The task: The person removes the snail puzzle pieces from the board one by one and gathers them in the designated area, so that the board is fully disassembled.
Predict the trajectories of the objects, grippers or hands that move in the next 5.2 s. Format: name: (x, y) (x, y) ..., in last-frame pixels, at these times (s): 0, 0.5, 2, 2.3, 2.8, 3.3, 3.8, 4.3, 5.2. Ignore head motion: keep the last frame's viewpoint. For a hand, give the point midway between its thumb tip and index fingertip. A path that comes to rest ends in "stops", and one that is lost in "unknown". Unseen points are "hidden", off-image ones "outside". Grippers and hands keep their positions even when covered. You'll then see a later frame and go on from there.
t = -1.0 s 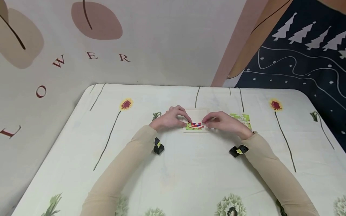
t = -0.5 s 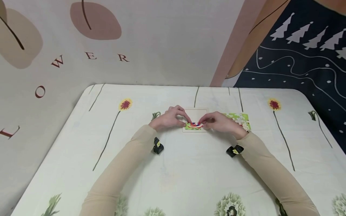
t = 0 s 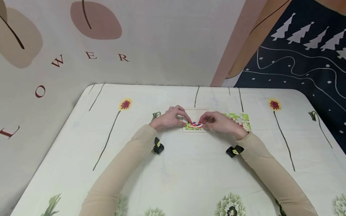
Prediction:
red, white and purple striped puzzle piece: (197, 126) (197, 126) (209, 126) (213, 126) (221, 126) (228, 130) (235, 134) stops
right hand: (197, 125) (196, 124) (210, 124) (213, 123) (220, 124) (228, 127) (234, 130) stops

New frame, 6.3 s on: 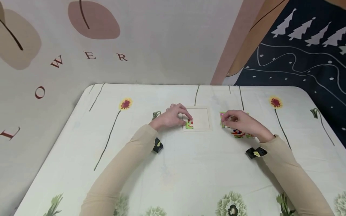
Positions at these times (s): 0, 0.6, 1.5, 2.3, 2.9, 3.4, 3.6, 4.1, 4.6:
green corner puzzle piece with red spot: (189, 125) (189, 125) (189, 125) (189, 124) (189, 125) (194, 125) (196, 125) (205, 126) (214, 130)
left hand: (184, 122) (181, 113) stops
right hand: (218, 123) (198, 119) (187, 121) (186, 121) (186, 120) (191, 119) (194, 119) (203, 121) (213, 124)

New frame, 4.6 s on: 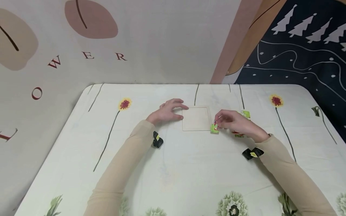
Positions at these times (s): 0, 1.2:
green corner puzzle piece with red spot: (215, 129) (227, 133)
right hand: (213, 123) (224, 128)

